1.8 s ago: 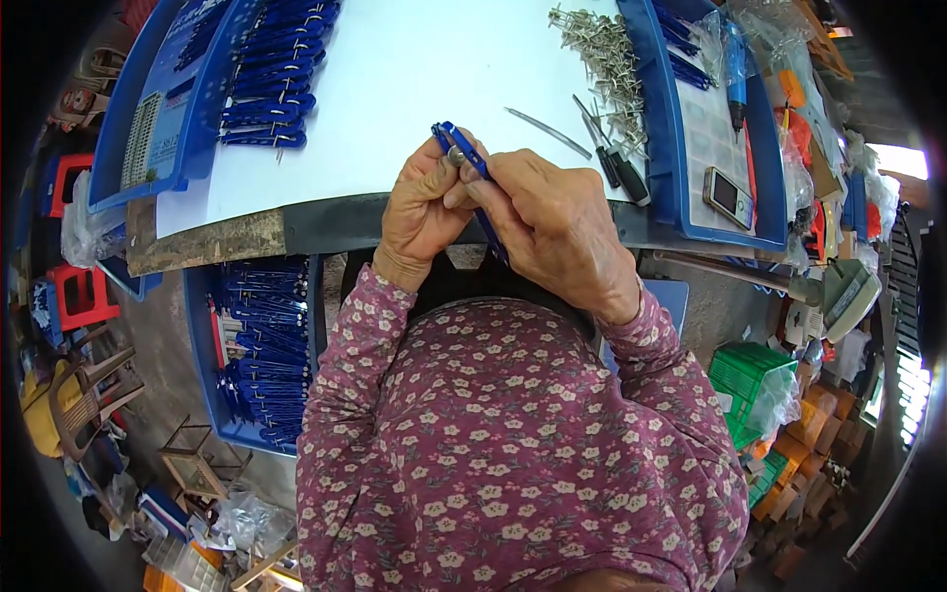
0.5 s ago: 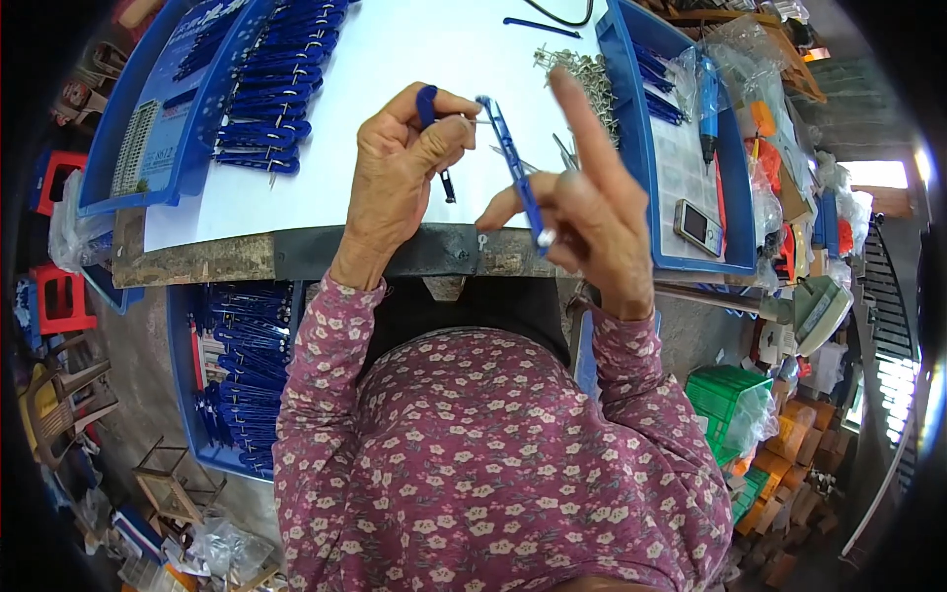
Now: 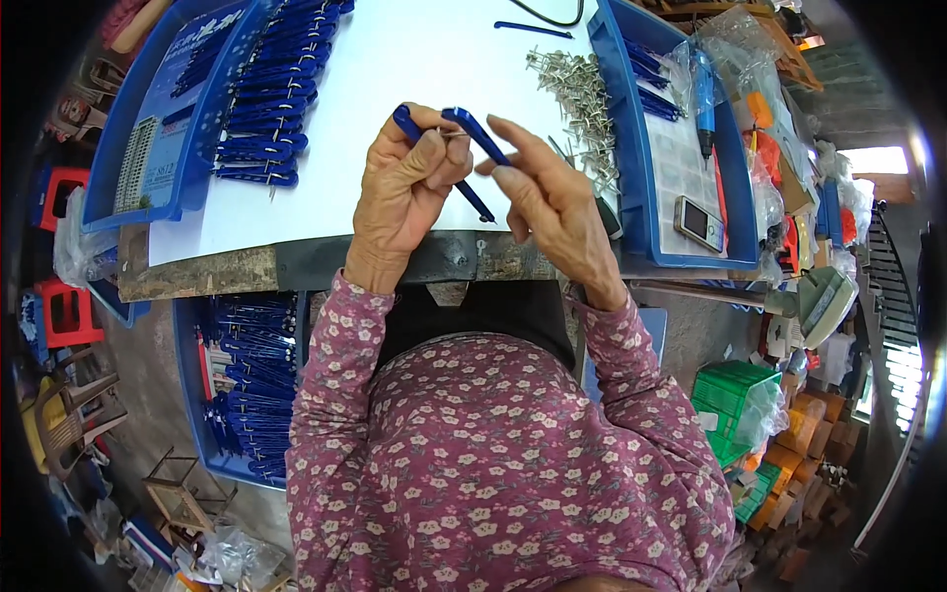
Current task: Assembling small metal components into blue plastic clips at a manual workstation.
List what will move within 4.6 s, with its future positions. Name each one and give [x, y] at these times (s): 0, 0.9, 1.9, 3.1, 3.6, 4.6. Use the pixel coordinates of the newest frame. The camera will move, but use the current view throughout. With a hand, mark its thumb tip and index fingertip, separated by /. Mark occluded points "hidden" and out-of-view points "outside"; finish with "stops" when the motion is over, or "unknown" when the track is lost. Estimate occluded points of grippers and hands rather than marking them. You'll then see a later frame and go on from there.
blue plastic clip arm: [442, 166] [408, 144] [467, 204] [431, 181] [419, 215] [405, 220]
blue plastic clip arm: [487, 144] [447, 171] [498, 222] [488, 222] [463, 242] [426, 251]
metal threaded pin with thumbwheel: [448, 133] [426, 158] [487, 176] [469, 177] [448, 196] [429, 230]
left hand: [434, 138]/[453, 127] [408, 149]/[428, 140] [484, 182]/[502, 168] [466, 179]/[481, 175] [438, 242]/[417, 190] [392, 269]/[396, 262]
right hand: [505, 170]/[500, 119] [463, 232]/[456, 170] [503, 202]/[488, 221] [487, 197]/[475, 173] [469, 203]/[466, 194] [470, 452]/[450, 449]

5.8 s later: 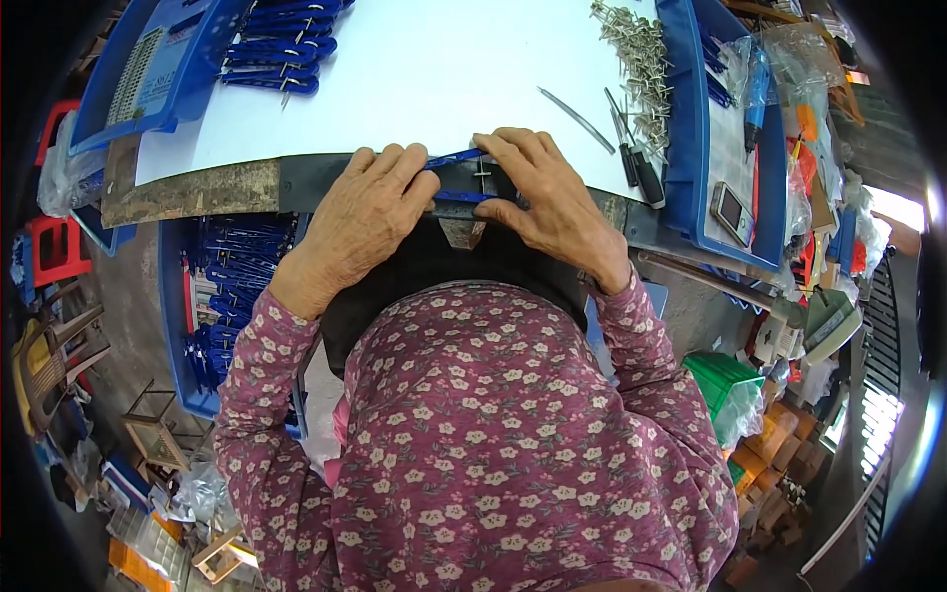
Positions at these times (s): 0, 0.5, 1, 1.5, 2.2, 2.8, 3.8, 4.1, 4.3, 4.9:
blue plastic clip arm: [447, 158] [437, 162] [446, 163] [336, 170] [374, 164] [419, 165] [364, 183] [402, 172] [290, 184] [305, 177]
blue plastic clip arm: [457, 195] [448, 199] [458, 199] [343, 203] [378, 201] [421, 201] [370, 215] [402, 204] [295, 211] [312, 203]
metal threaded pin with thumbwheel: [482, 175] [486, 181] [489, 182] [380, 181] [412, 180] [454, 182] [406, 195] [443, 188] [328, 188] [341, 186]
left hand: [416, 196]/[415, 187] [389, 193]/[392, 182] [396, 193]/[400, 186] [293, 209]/[293, 196] [311, 206]/[316, 193] [357, 200]/[359, 193] [310, 216]/[315, 203] [337, 204]/[342, 190] [247, 222]/[251, 212] [265, 212]/[267, 201]
right hand: [484, 213]/[478, 138] [491, 218]/[494, 146] [499, 222]/[500, 151] [389, 220]/[381, 151] [544, 151]/[533, 140] [494, 201]/[484, 139] [413, 232]/[411, 161] [441, 221]/[443, 163] [344, 219]/[340, 171] [358, 212]/[355, 173]

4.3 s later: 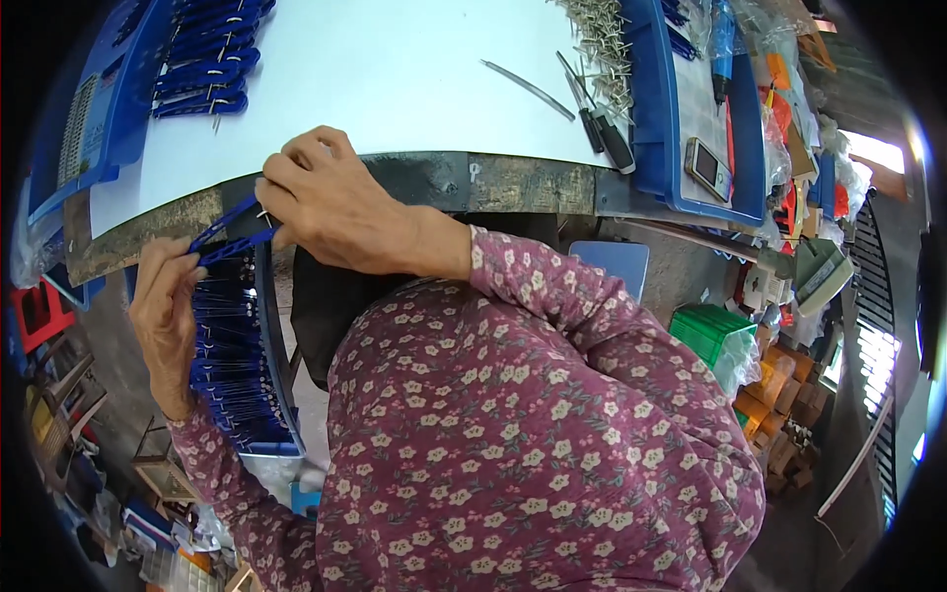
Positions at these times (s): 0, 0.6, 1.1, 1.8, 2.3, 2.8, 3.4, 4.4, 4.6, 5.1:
blue plastic clip arm: [226, 221] [240, 211] [353, 186] [338, 187] [352, 184] [210, 227] [349, 177] [326, 187] [303, 191] [290, 196]
blue plastic clip arm: [237, 247] [251, 236] [358, 214] [344, 213] [357, 208] [218, 243] [353, 196] [328, 205] [304, 207] [290, 212]
metal threaded pin with thumbwheel: [265, 216] [276, 211] [394, 193] [381, 190] [398, 189] [246, 221] [393, 185] [367, 195] [342, 198] [328, 197]
left hand: [196, 269]/[196, 259] [210, 254]/[208, 244] [292, 231]/[292, 220] [286, 223]/[284, 217] [292, 215]/[294, 205] [177, 265]/[177, 253] [294, 202]/[292, 197] [268, 210]/[268, 208] [249, 216]/[246, 215] [240, 225]/[235, 210]
right hand: [288, 244]/[271, 197] [299, 234]/[286, 195] [414, 215]/[397, 163] [399, 208]/[389, 172] [418, 207]/[411, 166] [267, 231]/[258, 213] [414, 199]/[405, 169] [385, 204]/[383, 181] [359, 206]/[358, 186] [343, 206]/[347, 188]

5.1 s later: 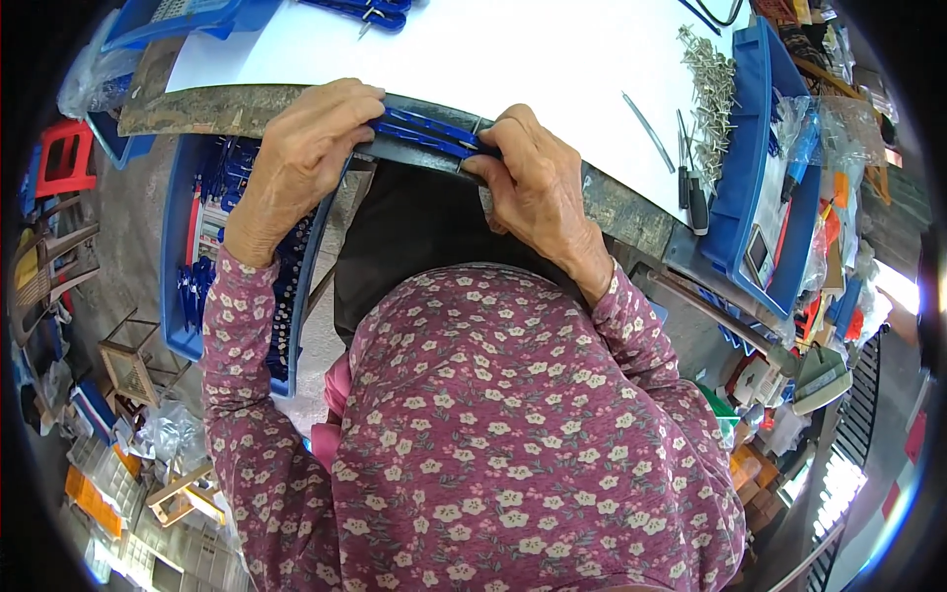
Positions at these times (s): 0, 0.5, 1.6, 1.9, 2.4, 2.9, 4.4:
blue plastic clip arm: [432, 126] [425, 123] [418, 133] [391, 127] [518, 148] [474, 137] [524, 179]
blue plastic clip arm: [425, 141] [419, 138] [418, 147] [389, 141] [513, 163] [472, 154] [535, 196]
metal threaded pin with thumbwheel: [469, 145] [460, 143] [449, 142] [420, 138] [544, 168] [502, 154] [556, 172]
left hand: [364, 129]/[373, 111] [358, 126]/[375, 101] [367, 142]/[378, 116] [339, 136]/[353, 106] [458, 151]/[478, 124] [421, 141]/[444, 115] [498, 223]/[504, 185]
right hand: [473, 161]/[491, 146] [464, 159]/[480, 142] [460, 163]/[460, 132] [433, 160]/[438, 135] [542, 187]/[550, 157] [508, 178]/[518, 146] [525, 227]/[509, 245]

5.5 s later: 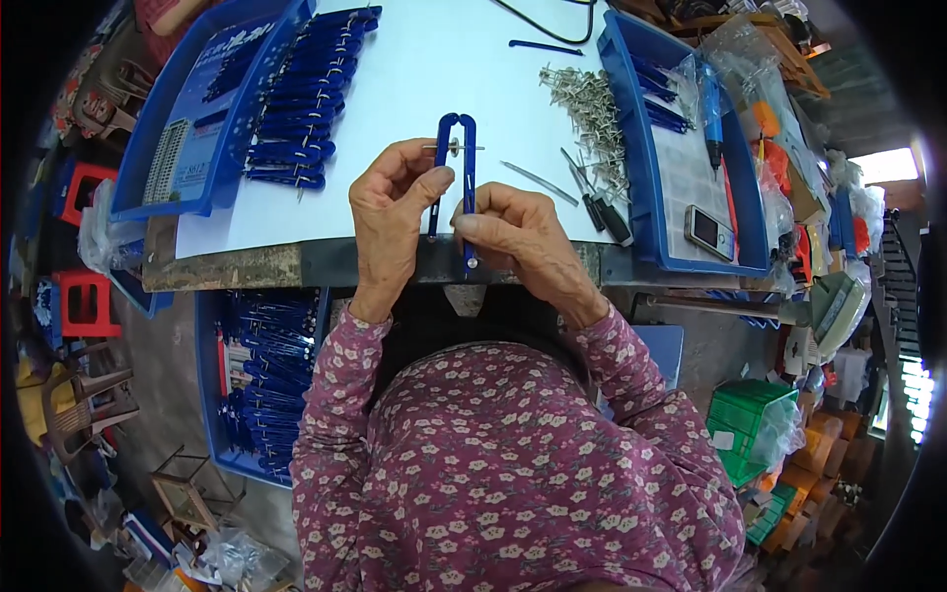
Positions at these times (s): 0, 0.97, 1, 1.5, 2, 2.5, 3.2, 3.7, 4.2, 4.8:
blue plastic clip arm: [440, 172] [465, 161] [465, 157] [487, 152] [477, 158] [468, 150] [458, 196] [443, 241] [427, 250] [415, 245]
blue plastic clip arm: [469, 186] [506, 153] [503, 151] [516, 178] [512, 154] [489, 159] [472, 220] [453, 263] [446, 263] [421, 265]
metal threaded pin with thumbwheel: [454, 147] [492, 134] [492, 129] [496, 132] [500, 134] [487, 126] [478, 184] [464, 235] [456, 245] [441, 251]
left hand: [450, 172]/[445, 150] [478, 155]/[479, 140] [476, 150]/[478, 136] [461, 163]/[478, 149] [488, 155]/[492, 137] [479, 150]/[476, 126] [445, 234]/[453, 196] [409, 282]/[418, 267] [394, 296]/[403, 276] [375, 275]/[382, 256]
right hand: [465, 221]/[461, 228] [499, 175]/[488, 167] [494, 175]/[483, 172] [518, 195]/[509, 178] [506, 176]/[493, 166] [488, 156]/[473, 146] [474, 219]/[463, 220] [452, 264]/[443, 262] [446, 264]/[433, 268] [462, 265]/[454, 231]

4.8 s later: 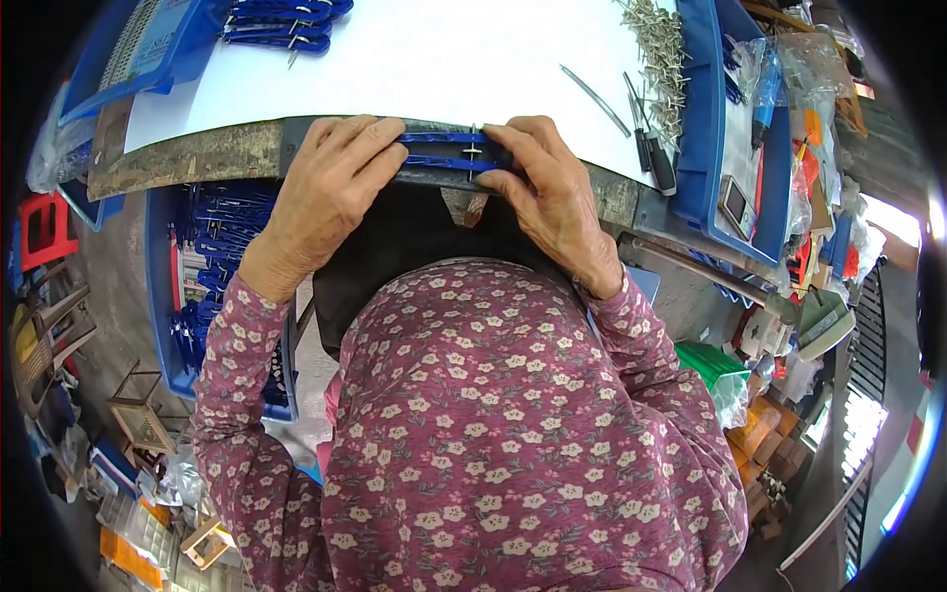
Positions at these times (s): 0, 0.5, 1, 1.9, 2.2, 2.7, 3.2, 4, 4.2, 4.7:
blue plastic clip arm: [440, 138] [311, 131] [433, 142] [409, 142] [337, 134] [292, 135] [393, 165] [416, 153] [465, 94] [495, 73]
blue plastic clip arm: [442, 163] [312, 153] [432, 165] [407, 162] [333, 154] [292, 150] [399, 178] [428, 158] [478, 100] [507, 79]
metal threaded pin with thumbwheel: [472, 151] [345, 141] [464, 161] [439, 157] [365, 148] [320, 142] [428, 162] [435, 131] [481, 74] [503, 49]
left hand: [378, 169]/[393, 145] [263, 163]/[269, 142] [375, 160]/[379, 146] [353, 159]/[361, 144] [281, 155]/[291, 131] [243, 166]/[266, 124] [353, 205]/[371, 167] [417, 208]/[413, 169] [473, 147]/[465, 113] [503, 119]/[493, 92]
right hand: [493, 172]/[494, 129] [368, 163]/[363, 127] [471, 184]/[480, 145] [451, 177]/[457, 144] [381, 166]/[384, 139] [336, 158]/[343, 134] [447, 167]/[438, 141] [453, 124]/[438, 112] [513, 72]/[478, 82] [523, 41]/[505, 80]

